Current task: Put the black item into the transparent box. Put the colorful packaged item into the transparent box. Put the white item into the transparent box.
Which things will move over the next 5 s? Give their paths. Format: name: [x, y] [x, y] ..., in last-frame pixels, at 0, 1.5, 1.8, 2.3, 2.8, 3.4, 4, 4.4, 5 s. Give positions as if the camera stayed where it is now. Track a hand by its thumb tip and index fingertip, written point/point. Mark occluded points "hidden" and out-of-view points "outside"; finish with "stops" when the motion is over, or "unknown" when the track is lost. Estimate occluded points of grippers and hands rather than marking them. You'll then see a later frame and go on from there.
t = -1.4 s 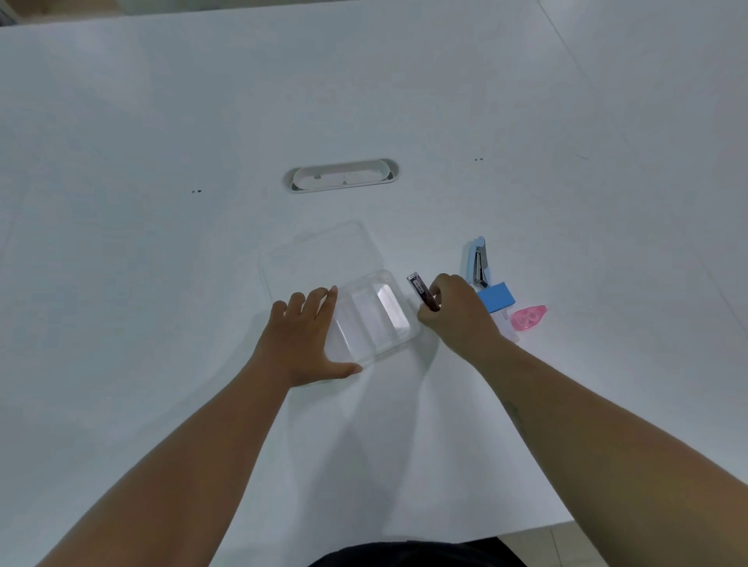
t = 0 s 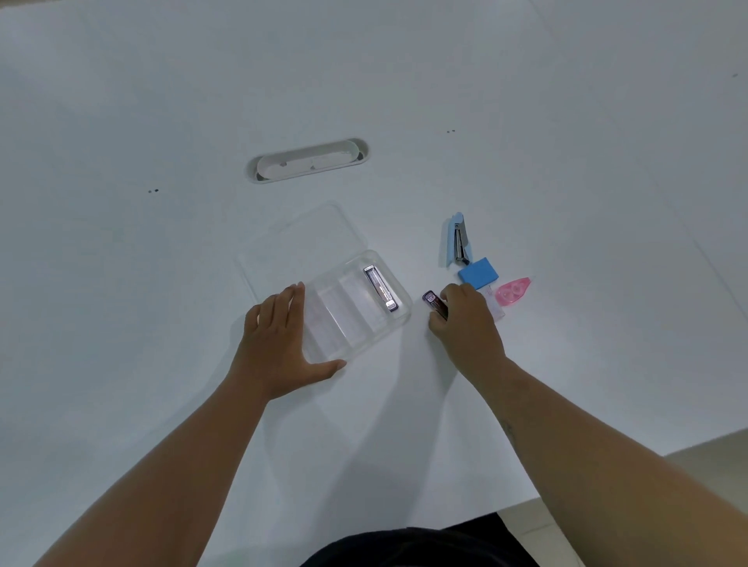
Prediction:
slim black packaged item: [437, 305] [400, 279] stops
small colorful packaged item: hidden hidden [478, 329] [469, 328] [363, 287] [383, 296] stops
white rectangular eraser: [493, 305] [493, 305] [493, 305] [493, 305] [493, 305] [493, 305] [473, 301] [483, 297] [412, 283]
left hand: [342, 362]/[297, 286] [352, 347]/[313, 281] [353, 348]/[315, 281] [353, 348]/[314, 277] [343, 359]/[293, 284] [348, 357]/[298, 284] [362, 354]/[317, 281] [368, 350]/[324, 277] [368, 350]/[324, 277]
right hand: [439, 308]/[446, 306] [435, 295]/[445, 283] [467, 328]/[480, 316] [462, 337]/[471, 327] [364, 297]/[368, 285] [388, 296]/[396, 286] [469, 302]/[476, 297] [484, 312]/[487, 306] [407, 294]/[411, 287]

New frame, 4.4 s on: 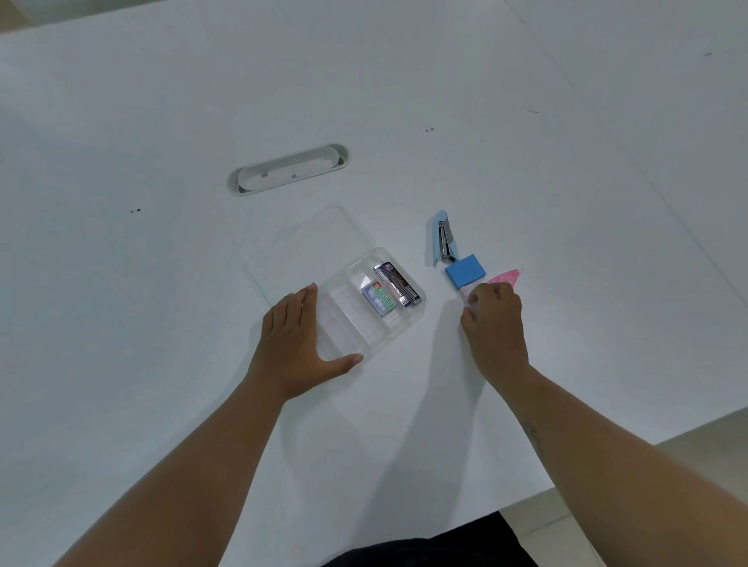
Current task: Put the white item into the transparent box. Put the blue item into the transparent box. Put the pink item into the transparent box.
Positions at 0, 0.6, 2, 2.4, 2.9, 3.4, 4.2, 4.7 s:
white rectangular eraser: [471, 293] [394, 286] [390, 276] stops
blue rectangular block: [465, 271] [465, 271] [458, 279] [407, 280] [355, 307] [380, 295] stops
left hand: [358, 355]/[310, 285] [358, 355]/[310, 284] [362, 353]/[311, 287] [358, 359]/[301, 288] [349, 367]/[291, 295] [356, 366]/[293, 297] [369, 353]/[308, 291] [370, 353]/[309, 291]
right hand: [473, 308]/[475, 301] [393, 296]/[397, 288] [464, 292]/[466, 280] [405, 297]/[416, 286] [364, 315]/[367, 310] [382, 324]/[375, 311] [479, 284]/[485, 274] [469, 297]/[467, 289]

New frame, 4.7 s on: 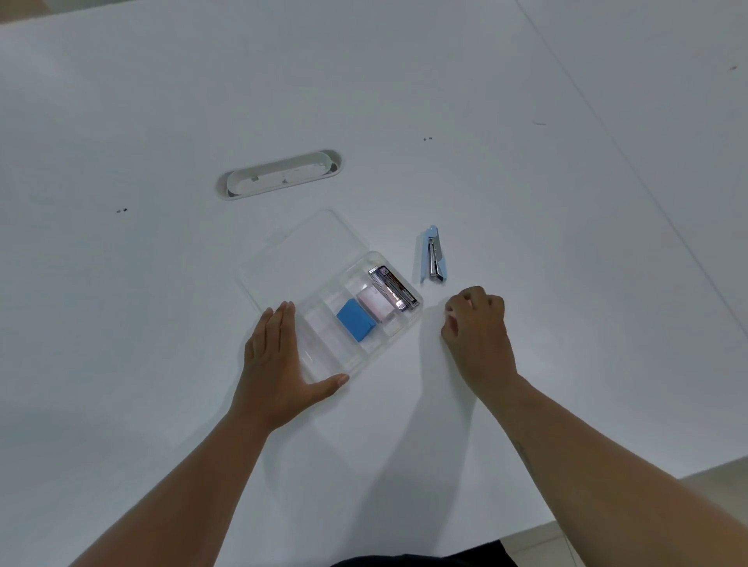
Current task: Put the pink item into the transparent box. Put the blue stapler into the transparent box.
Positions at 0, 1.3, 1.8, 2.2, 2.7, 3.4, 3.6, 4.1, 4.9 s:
transparent compartment box with hinged lid: [353, 316] [342, 322] [360, 318] [355, 313] [355, 313] [355, 313] [355, 313] [355, 313] [324, 327]
light blue stapler: [434, 255] [434, 255] [430, 246] [433, 246] [417, 244] [331, 355] [327, 358] [244, 356] [244, 356]
left hand: [345, 374]/[288, 304] [304, 372]/[260, 298] [308, 345]/[284, 309] [289, 308]/[287, 273] [290, 318]/[282, 284] [290, 323]/[279, 289] [290, 322]/[278, 290] [289, 325]/[279, 291] [247, 325]/[257, 286]
right hand: [454, 320]/[454, 311] [368, 316]/[368, 305] [417, 257]/[426, 251] [421, 250]/[426, 239] [421, 260]/[414, 237] [326, 365]/[328, 336] [325, 374]/[330, 342] [377, 397]/[366, 361] [381, 295]/[380, 269]

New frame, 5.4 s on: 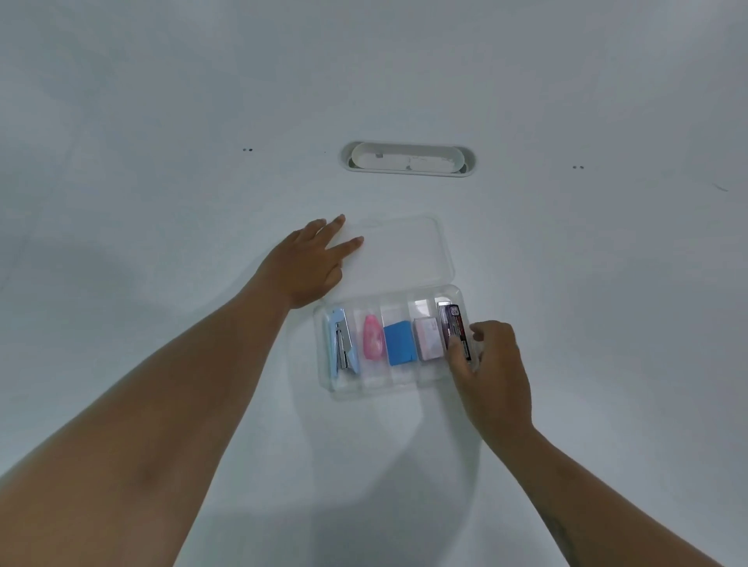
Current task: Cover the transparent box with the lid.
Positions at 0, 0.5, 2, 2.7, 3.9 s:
transparent compartment box with hinged lid: [395, 339] [396, 336] [373, 363] [372, 334] [396, 193]
left hand: [335, 263]/[356, 234] [329, 235]/[325, 230] [321, 333]/[330, 315] [297, 378]/[317, 359] [357, 276]/[338, 226]
right hand: [454, 341]/[468, 335] [441, 235]/[440, 225] [453, 336]/[447, 328] [432, 397]/[418, 371] [412, 278]/[435, 234]

